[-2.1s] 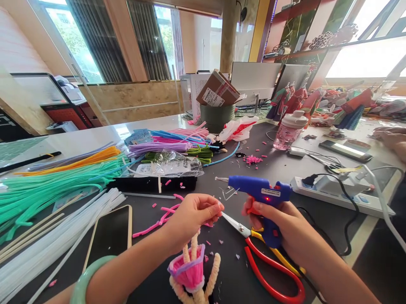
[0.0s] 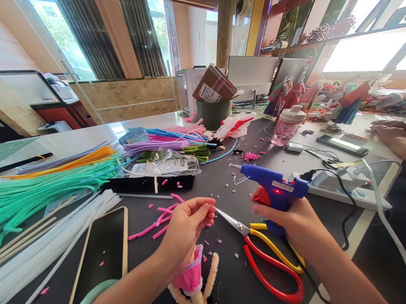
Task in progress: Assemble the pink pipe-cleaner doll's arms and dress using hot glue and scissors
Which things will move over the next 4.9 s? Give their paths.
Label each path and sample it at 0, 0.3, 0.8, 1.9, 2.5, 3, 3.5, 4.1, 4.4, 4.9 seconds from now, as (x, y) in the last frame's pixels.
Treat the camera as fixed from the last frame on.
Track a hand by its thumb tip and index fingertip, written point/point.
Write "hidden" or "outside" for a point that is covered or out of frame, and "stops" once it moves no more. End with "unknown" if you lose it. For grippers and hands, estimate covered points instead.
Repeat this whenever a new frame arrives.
blue hot glue gun: (277, 187) (272, 187) (266, 192) (265, 190) (267, 189) (265, 189) (270, 188) (273, 189) (268, 194) (264, 196)
left hand: (213, 204)/(215, 202) (231, 207)/(221, 201) (250, 206)/(231, 204) (253, 212)/(231, 208) (238, 203)/(225, 199) (245, 207)/(232, 201) (216, 182)/(210, 181) (214, 175)/(207, 178) (210, 177)/(215, 174) (211, 182)/(212, 171)
right hand: (251, 204)/(255, 195) (249, 197)/(252, 194) (243, 209)/(246, 201) (245, 213)/(246, 200) (247, 206)/(249, 196) (246, 211)/(247, 199) (251, 206)/(252, 196) (257, 199)/(255, 197) (254, 206)/(251, 206) (250, 208)/(247, 208)

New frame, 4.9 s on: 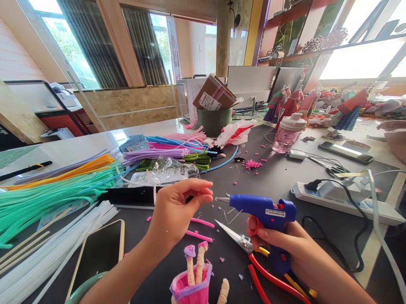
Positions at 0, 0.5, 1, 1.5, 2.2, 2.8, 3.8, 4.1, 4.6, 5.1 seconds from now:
left hand: (213, 197)/(214, 187) (211, 195)/(217, 188) (209, 197)/(215, 180) (205, 197)/(215, 184) (203, 198)/(217, 184) (192, 201)/(214, 184) (195, 208)/(216, 184) stops

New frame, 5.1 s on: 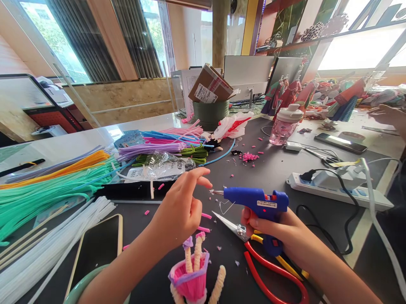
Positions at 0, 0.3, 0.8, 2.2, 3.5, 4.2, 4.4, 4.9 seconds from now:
blue hot glue gun: (263, 204) (263, 205) (269, 199) (299, 189) (323, 189) (323, 189) (321, 189) (293, 215)
scissors with red and yellow handles: (254, 246) (254, 246) (254, 246) (257, 244) (241, 249) stops
tiny clear rhinestone: (211, 192) (212, 191) (217, 186) (241, 169) (255, 164) (253, 166) (253, 166) (232, 192)
tiny green stick piece: hidden hidden hidden (270, 226) hidden hidden hidden (222, 195)
left hand: (188, 198)/(210, 174) (187, 198)/(207, 173) (188, 193)/(202, 170) (263, 274)/(259, 253) (262, 225)/(264, 227) (262, 228)/(266, 223) (257, 221)/(258, 222) (219, 197)/(217, 200)
right hand: (248, 218)/(246, 218) (249, 219)/(246, 219) (258, 215)/(253, 213) (279, 202)/(274, 198) (298, 201)/(291, 194) (299, 202)/(291, 195) (297, 202)/(290, 199) (276, 222)/(272, 219)

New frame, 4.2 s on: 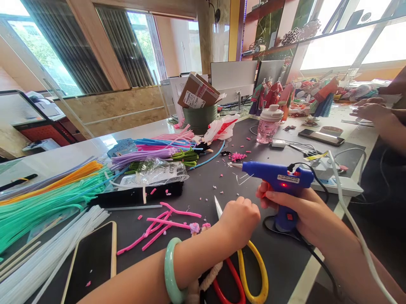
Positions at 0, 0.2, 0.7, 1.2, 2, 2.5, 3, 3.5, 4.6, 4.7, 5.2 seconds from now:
blue hot glue gun: (284, 180) (283, 180) (264, 205) (253, 217) (248, 218) (247, 218) (247, 218) (248, 217) (250, 217) (251, 217) (254, 218)
tiny clear rhinestone: (229, 165) (229, 165) (214, 190) (208, 198) (207, 201) hidden hidden hidden hidden hidden hidden
left hand: (246, 221)/(251, 217) (240, 215)/(242, 216) (200, 195)/(199, 198) (193, 191)/(197, 197) (195, 197)/(204, 204) (196, 198)/(206, 205) (194, 198)/(206, 204) (195, 198)/(206, 205) (196, 195)/(203, 201) stops
right hand: (265, 193)/(262, 188) (264, 193)/(262, 191) (251, 213)/(248, 211) (247, 213)/(239, 214) (245, 213)/(235, 214) (246, 212)/(234, 213) (246, 212)/(235, 213) (248, 211)/(237, 213) (245, 212)/(238, 213) stops

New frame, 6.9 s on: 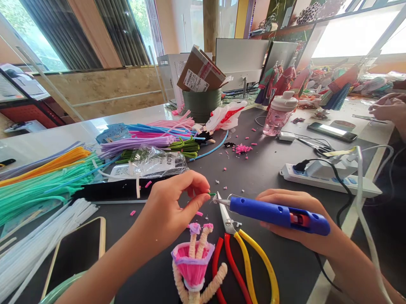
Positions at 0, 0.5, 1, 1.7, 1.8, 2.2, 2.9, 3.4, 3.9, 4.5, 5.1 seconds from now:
blue hot glue gun: (280, 215) (283, 215) (281, 214) (280, 213) (280, 213) (282, 214) (283, 216) (283, 211) (287, 207) (285, 201) (285, 198)
tiny green stick piece: (212, 194) (213, 195) (213, 194) (209, 189) (212, 191) (214, 193) (215, 197) (217, 199) (217, 202) (207, 202) hidden
left hand: (206, 194)/(206, 196) (206, 196)/(207, 198) (204, 193)/(206, 197) (196, 188)/(202, 192) (198, 189)/(204, 194) (201, 191)/(208, 199) (202, 196)/(209, 204) (204, 200)/(213, 209) (203, 201)/(211, 210) (200, 201)/(203, 208) (212, 201)/(213, 204)
right hand: (262, 225)/(257, 218) (262, 225)/(257, 217) (261, 224)/(257, 218) (260, 223)/(258, 218) (260, 223)/(258, 218) (261, 224)/(259, 218) (260, 226)/(257, 219) (260, 221)/(258, 218) (262, 216)/(262, 212) (262, 213)/(262, 209) (263, 213)/(260, 204)

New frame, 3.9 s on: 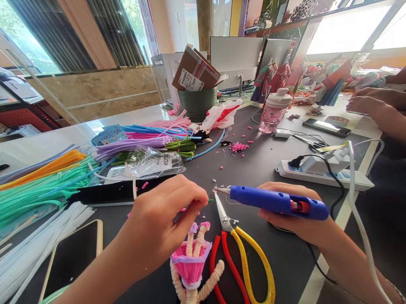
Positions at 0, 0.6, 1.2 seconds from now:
blue hot glue gun: (279, 203) (278, 197) (277, 194)
tiny green stick piece: (210, 200) (202, 201) hidden
left hand: (196, 200)/(204, 208) (195, 200)/(198, 207) (207, 200)/(208, 202)

